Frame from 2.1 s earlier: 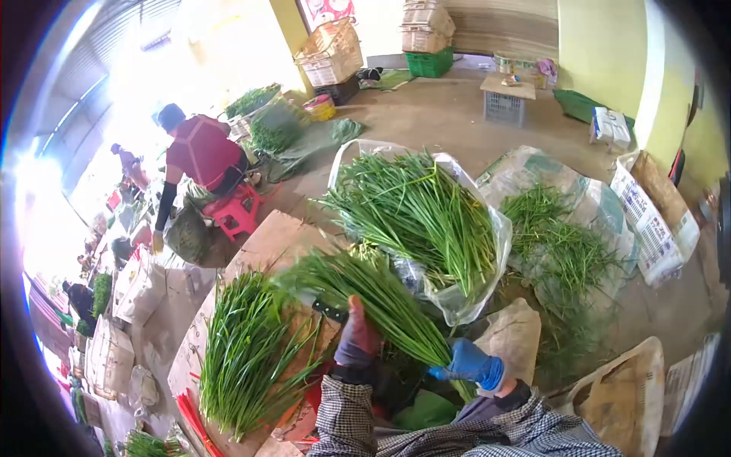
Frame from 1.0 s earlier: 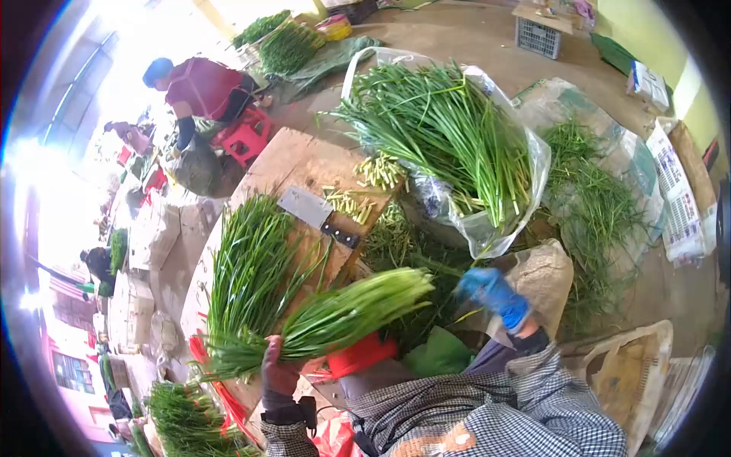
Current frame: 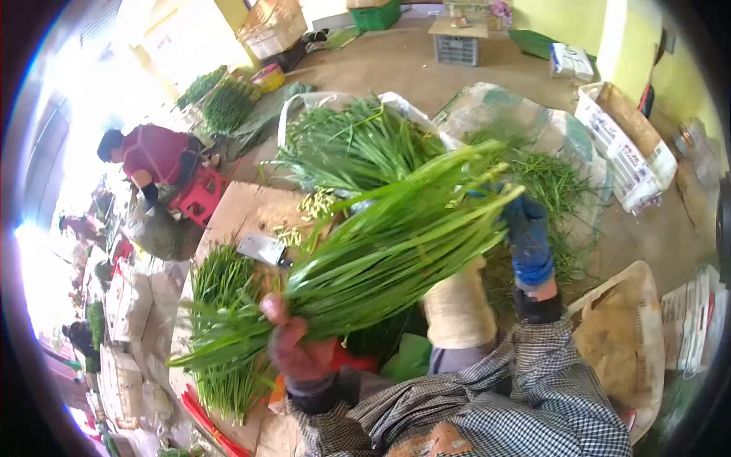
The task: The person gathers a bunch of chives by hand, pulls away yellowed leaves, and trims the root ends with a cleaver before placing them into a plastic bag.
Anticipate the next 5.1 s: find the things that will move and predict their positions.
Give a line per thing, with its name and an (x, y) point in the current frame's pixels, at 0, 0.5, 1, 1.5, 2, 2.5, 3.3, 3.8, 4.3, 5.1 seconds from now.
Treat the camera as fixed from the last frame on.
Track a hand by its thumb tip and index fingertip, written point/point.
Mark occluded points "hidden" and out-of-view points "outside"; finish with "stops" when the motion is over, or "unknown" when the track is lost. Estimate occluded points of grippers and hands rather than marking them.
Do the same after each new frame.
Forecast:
bunch of green chives: (360, 265) (389, 294) (374, 324) (375, 322) (376, 323) (374, 323) (378, 315) (377, 313) (379, 312) (375, 317)
left hand: (297, 329)/(274, 293) (354, 324)/(345, 310) (333, 345)/(326, 333) (328, 335)/(323, 326) (329, 335)/(325, 326) (325, 340)/(322, 323) (332, 342)/(333, 328) (335, 341)/(334, 328) (333, 343)/(332, 327) (328, 344)/(330, 332)
right hand: (505, 199)/(496, 200) (559, 263)/(567, 246) (479, 281)/(480, 282) (473, 287)/(468, 297) (513, 282)/(511, 270) (540, 256)/(537, 255) (491, 281)/(485, 286) (464, 292)/(459, 286) (570, 236)/(565, 234) (561, 271)/(563, 261)

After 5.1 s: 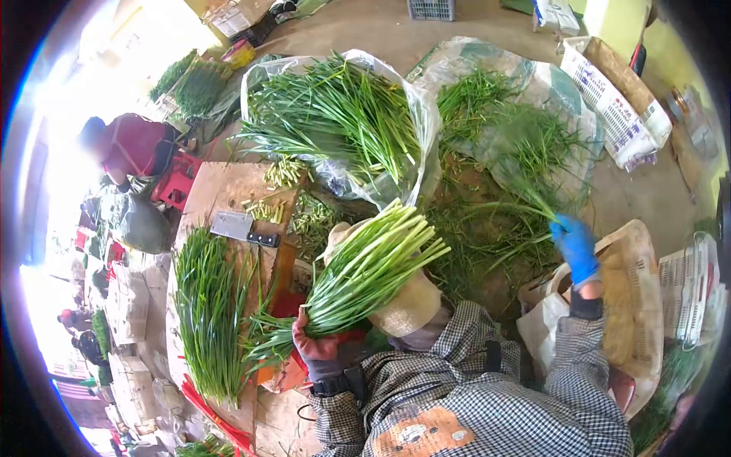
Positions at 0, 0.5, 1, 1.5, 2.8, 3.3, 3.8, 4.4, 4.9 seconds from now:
left hand: (301, 318)/(303, 306) (292, 316)/(300, 297) (315, 313)/(314, 308) (304, 319)/(300, 307) (288, 326)/(285, 313) (297, 324)/(295, 319) (299, 320)/(298, 310) (302, 322)/(300, 312) (299, 317)/(298, 314)
right hand: (549, 228)/(552, 217) (419, 276)/(427, 272) (429, 264)/(430, 258) (394, 302)/(403, 300) (460, 231)/(462, 216) (472, 212)/(469, 220) (410, 248)/(407, 237) (489, 196)/(482, 195) (408, 259)/(404, 257)

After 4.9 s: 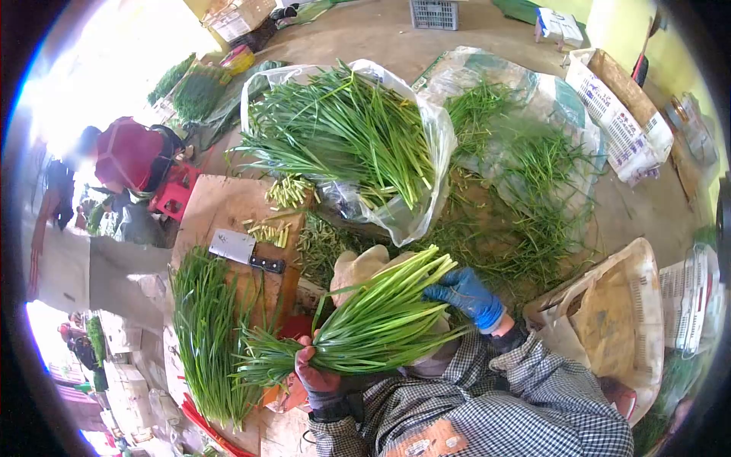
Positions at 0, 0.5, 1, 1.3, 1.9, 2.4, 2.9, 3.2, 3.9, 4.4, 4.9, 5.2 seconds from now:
bunch of green chives: (356, 329) (356, 328) (365, 328) (364, 329) (362, 325) (361, 329) (366, 347) (368, 349) (369, 352) stops
left hand: (310, 349)/(309, 345) (311, 352)/(309, 346) (313, 353)/(310, 343) (313, 353)/(310, 348) (314, 352)/(312, 347) (312, 355)/(308, 350) (314, 363)/(308, 356) (318, 375)/(310, 366) (315, 374)/(308, 365) (317, 386)/(306, 373) (326, 389)/(315, 382) (326, 386)/(314, 378)
right hand: (426, 292)/(421, 289) (534, 228)/(527, 237) (517, 261)/(517, 252) (451, 312)/(445, 292) (444, 282)/(446, 244) (503, 241)/(498, 245) (430, 271)/(425, 269) (485, 244)/(477, 243) (432, 276)/(427, 267) (566, 204)/(565, 194) (442, 309)/(439, 303) (446, 309)/(440, 301)

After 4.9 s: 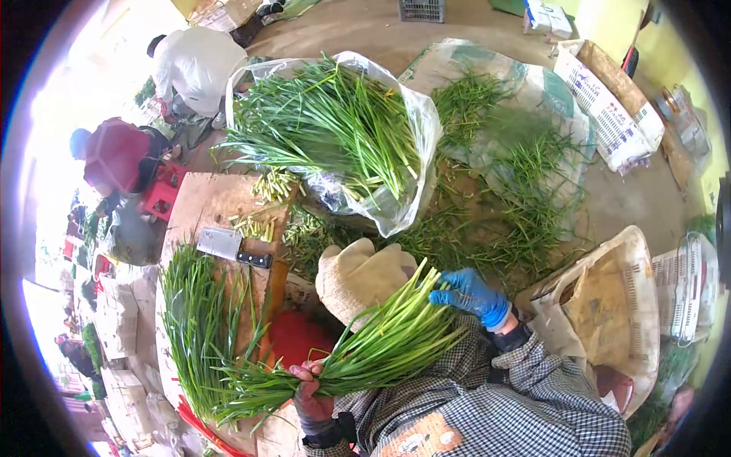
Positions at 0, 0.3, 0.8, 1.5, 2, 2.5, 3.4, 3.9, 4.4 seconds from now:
bunch of green chives: (360, 352) (359, 351) (359, 348) (350, 327) (357, 332) (358, 330) (358, 331) (357, 333) (351, 332)
left hand: (317, 385)/(305, 378) (316, 382)/(304, 374) (314, 380)/(302, 371) (293, 355)/(303, 340) (320, 360)/(319, 341) (324, 360)/(313, 346) (324, 359)/(315, 337) (309, 359)/(314, 332) (317, 356)/(313, 336)
right hand: (431, 299)/(428, 294) (435, 299)/(429, 292) (493, 250)/(489, 251) (437, 234)/(440, 236) (477, 239)/(475, 236) (423, 248)/(421, 223) (421, 255)/(427, 250) (515, 207)/(510, 185) (404, 265)/(399, 253)

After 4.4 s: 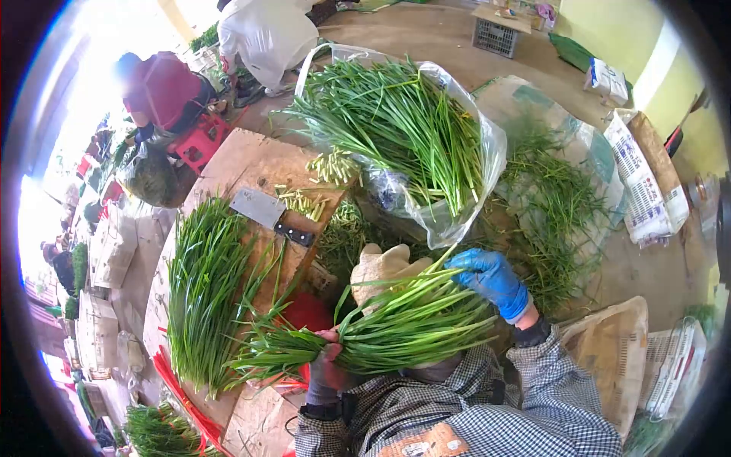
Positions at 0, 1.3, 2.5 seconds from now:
left hand: (336, 347)/(336, 326) (340, 350)/(340, 333) (334, 354)/(327, 342)
right hand: (453, 279)/(451, 267) (460, 278)/(457, 264) (511, 278)/(511, 278)

